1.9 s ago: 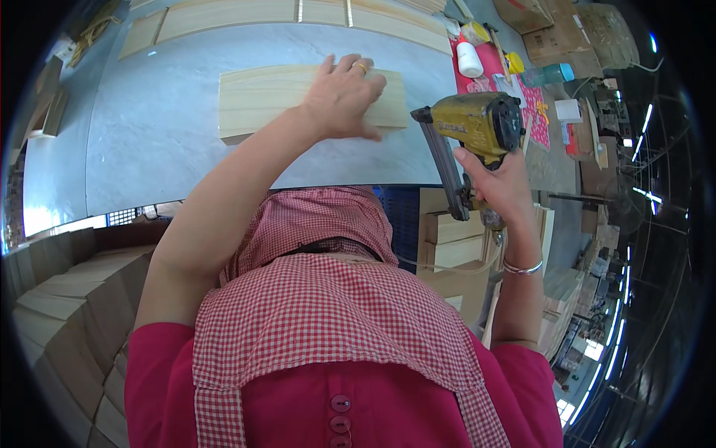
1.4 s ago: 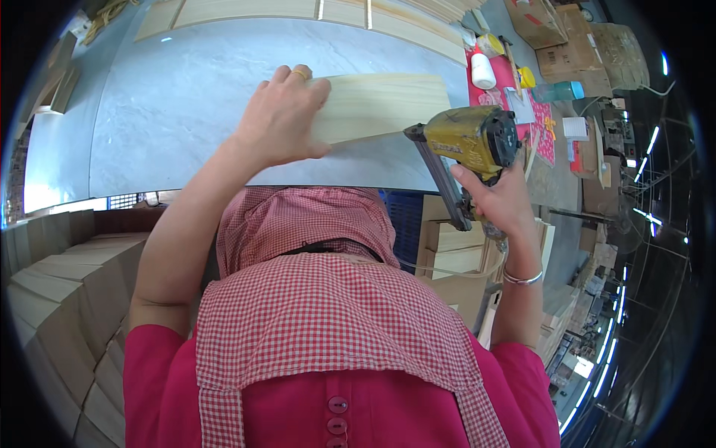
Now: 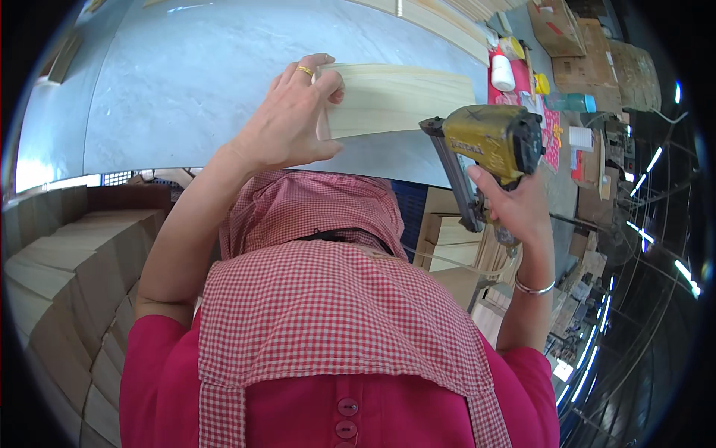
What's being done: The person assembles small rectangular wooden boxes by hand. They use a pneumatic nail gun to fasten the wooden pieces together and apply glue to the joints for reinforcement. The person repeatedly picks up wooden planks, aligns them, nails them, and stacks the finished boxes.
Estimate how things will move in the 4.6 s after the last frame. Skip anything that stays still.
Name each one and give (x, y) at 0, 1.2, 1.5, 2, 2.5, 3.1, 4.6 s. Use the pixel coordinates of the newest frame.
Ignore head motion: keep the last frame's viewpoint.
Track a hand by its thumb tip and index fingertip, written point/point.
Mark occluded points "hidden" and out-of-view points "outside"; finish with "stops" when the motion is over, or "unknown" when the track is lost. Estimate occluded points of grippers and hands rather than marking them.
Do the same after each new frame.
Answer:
yellow pneumatic nail gun: (490, 143) (447, 157) (499, 156) (472, 193) (460, 194) (483, 182) (517, 162)
wooden box with bottom panel: (394, 101) (288, 103) (343, 78) (347, 83) (347, 85) (353, 87) (346, 99)
left hand: (327, 132)/(330, 95) (273, 212)/(240, 163) (314, 97)/(316, 78) (282, 17)/(266, 9) (276, 17)/(263, 11) (276, 19)/(261, 12) (400, 124)/(393, 71)
right hand: (471, 172)/(480, 157) (426, 186)/(431, 165) (480, 182)/(490, 168) (453, 216)/(460, 198) (438, 214)/(444, 197) (465, 205)/(472, 190) (499, 178)/(503, 182)

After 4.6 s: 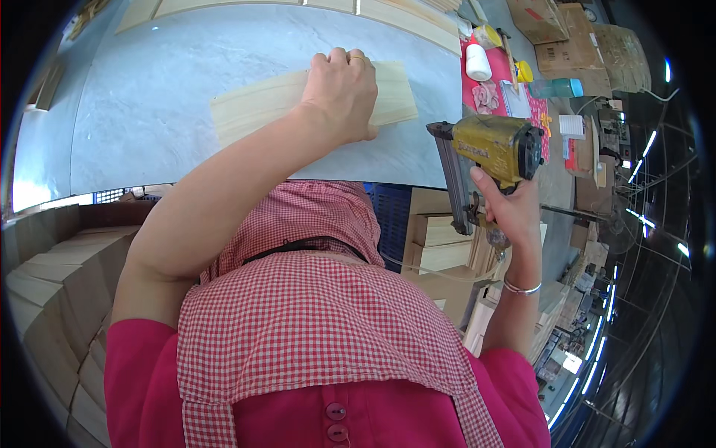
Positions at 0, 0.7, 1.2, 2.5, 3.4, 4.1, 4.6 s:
yellow pneumatic nail gun: (492, 151) (478, 131) (442, 137) (341, 168) (310, 124) (294, 116) (508, 113)
wooden box with bottom panel: (308, 104) (305, 105) (334, 102) (324, 100) (307, 87) (307, 83) (199, 81)
left hand: (365, 124)/(352, 70) (365, 129)/(357, 61) (302, 138)/(306, 76) (287, 164)/(278, 95) (294, 159)/(235, 86) (294, 158)/(236, 88) (131, 174)/(202, 166)
right hand: (473, 171)/(479, 175) (459, 152)/(469, 156) (430, 166)/(441, 152) (359, 210)/(372, 174) (338, 171)/(352, 141) (327, 158)/(348, 132) (493, 139)/(510, 124)

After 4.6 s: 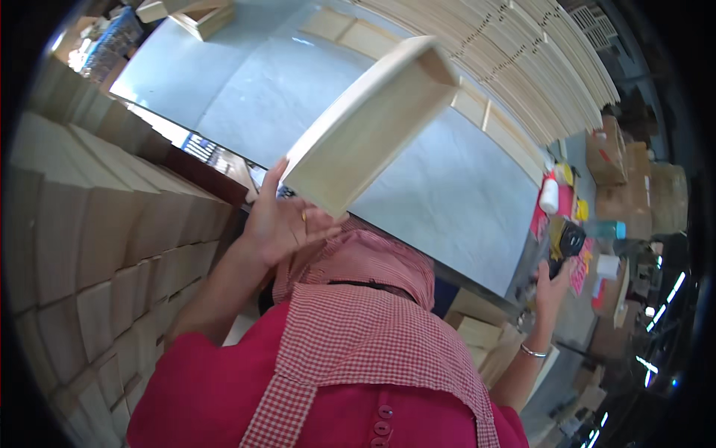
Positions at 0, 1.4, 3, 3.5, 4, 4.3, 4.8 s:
yellow pneumatic nail gun: (563, 241) hidden (542, 254) stops
grooved wooden strip that folds into a frame: (461, 99) (461, 99) (461, 99) (423, 97) (431, 107) (453, 115) (426, 147)
right hand: (545, 260)/(560, 251) (419, 200)/(425, 190) (482, 184)/(496, 170) (501, 191)/(506, 175) (521, 203)/(529, 202) (512, 208)/(518, 203) (436, 205)/(436, 199)

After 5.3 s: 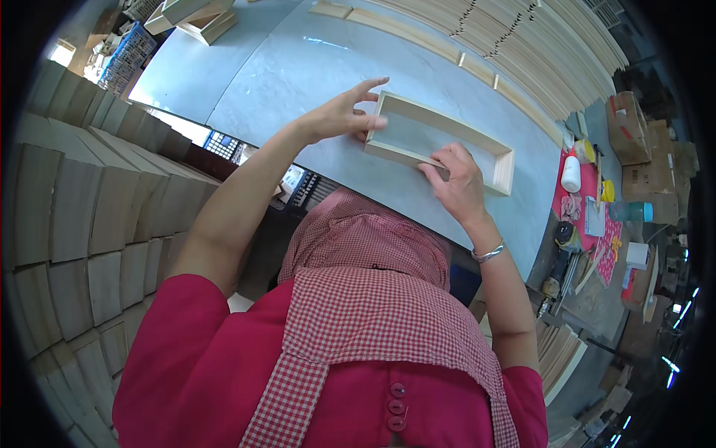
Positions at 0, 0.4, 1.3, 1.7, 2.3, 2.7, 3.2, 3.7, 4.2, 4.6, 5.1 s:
yellow pneumatic nail gun: (566, 239) (566, 239) (566, 239) (566, 239) (577, 253) (501, 251) (493, 246) (496, 253) (487, 245) (488, 244) (517, 252)
grooved wooden strip that folds into a frame: (440, 143) (440, 144) (445, 144) (443, 143) (476, 135) (486, 141) (489, 145) (481, 132) (483, 127) (483, 127) (451, 109)
left hand: (385, 126)/(386, 87) (370, 156)/(394, 101) (376, 156)/(401, 108) (371, 158)/(392, 105) (427, 163)/(417, 106) (438, 174)/(424, 110) (432, 182)/(429, 117) (434, 163)/(418, 112) (441, 149)/(412, 111) (442, 151)/(413, 113) (432, 132)/(415, 46)
right hand: (422, 169)/(434, 162) (417, 167)/(433, 160) (379, 170)/(379, 148) (541, 224)/(544, 227) (552, 260)/(566, 258) (454, 267)/(463, 262) (445, 264)/(455, 253) (444, 274)/(459, 261) (441, 267)/(457, 254) (440, 269)/(457, 254) (474, 273)/(488, 254)

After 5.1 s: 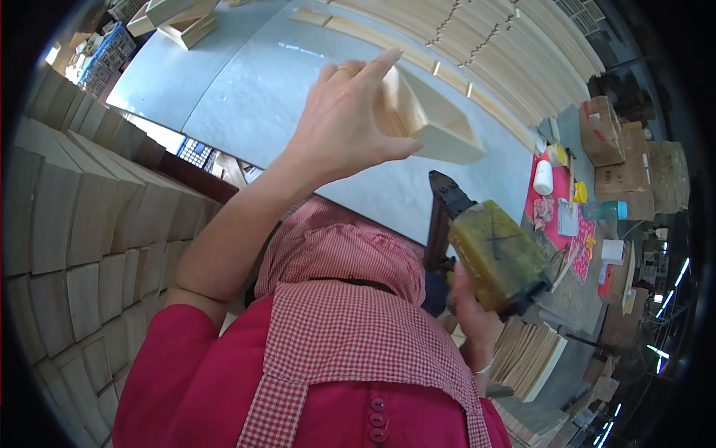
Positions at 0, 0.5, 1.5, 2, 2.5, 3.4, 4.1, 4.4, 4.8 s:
yellow pneumatic nail gun: (492, 255) (624, 182) (632, 123) (581, 220) (541, 246) (544, 244) (538, 239) stops
grooved wooden strip that folds into a frame: (427, 118) (463, 103) (471, 104) (452, 83) (434, 87) (467, 99) (521, 80) (528, 79) (503, 90)
wooden-handled hammer: (573, 176) (573, 176) (573, 176) (573, 176) (573, 176) (573, 176) (571, 179) (575, 180) (613, 154)
left hand: (410, 140)/(396, 56) (481, 99)/(483, 43) (502, 105)/(498, 54) (453, 72)/(446, 18) (393, 113)/(400, 26) (348, 59)/outside (379, 35)/outside (403, 40)/outside (404, 39)/outside
right hand: (451, 277)/(463, 258) (592, 213)/(612, 180) (604, 165)/(614, 126) (570, 247)/(585, 229) (532, 267)/(550, 258) (554, 243)/(557, 245) (561, 196)/(565, 201) (568, 191)/(569, 202) (598, 181)/(598, 182)

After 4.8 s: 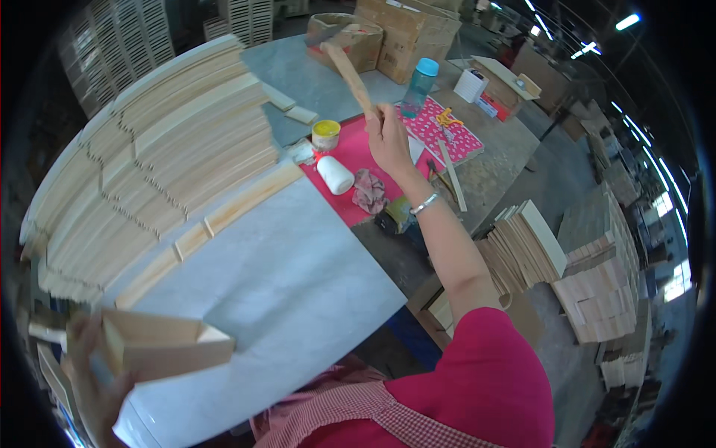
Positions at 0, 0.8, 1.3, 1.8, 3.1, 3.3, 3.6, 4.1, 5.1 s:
grooved wooden strip that folds into a frame: (166, 345) (188, 332) (189, 336) (159, 357) (231, 330) (231, 330) (231, 330) (235, 330) (230, 316)
wooden-handled hammer: (350, 76) (194, 321) (185, 333) (235, 221) (352, 144) (352, 144) (352, 144) (352, 144) hidden
white glue bottle with red nozzle: (335, 174) (335, 174) (335, 174) (335, 174) (338, 171) (343, 162) (348, 184) (373, 283) (317, 333)
left hand: (131, 375)/(97, 317) (171, 350)/(138, 297) (170, 352)/(135, 299) (138, 361)/(98, 308) (181, 393)/(176, 387) (188, 402)/(187, 393) (230, 371)/(221, 356) (212, 322)/(217, 322) (205, 307)/(208, 304)
right hand: (372, 116)/(375, 113) (298, 288)/(262, 264) (300, 296)/(263, 273) (328, 231)/(330, 214) (341, 175)/(361, 157) (349, 160)/(371, 146) (363, 166)/(379, 158) (428, 227)/(412, 211) (391, 258)/(367, 245)

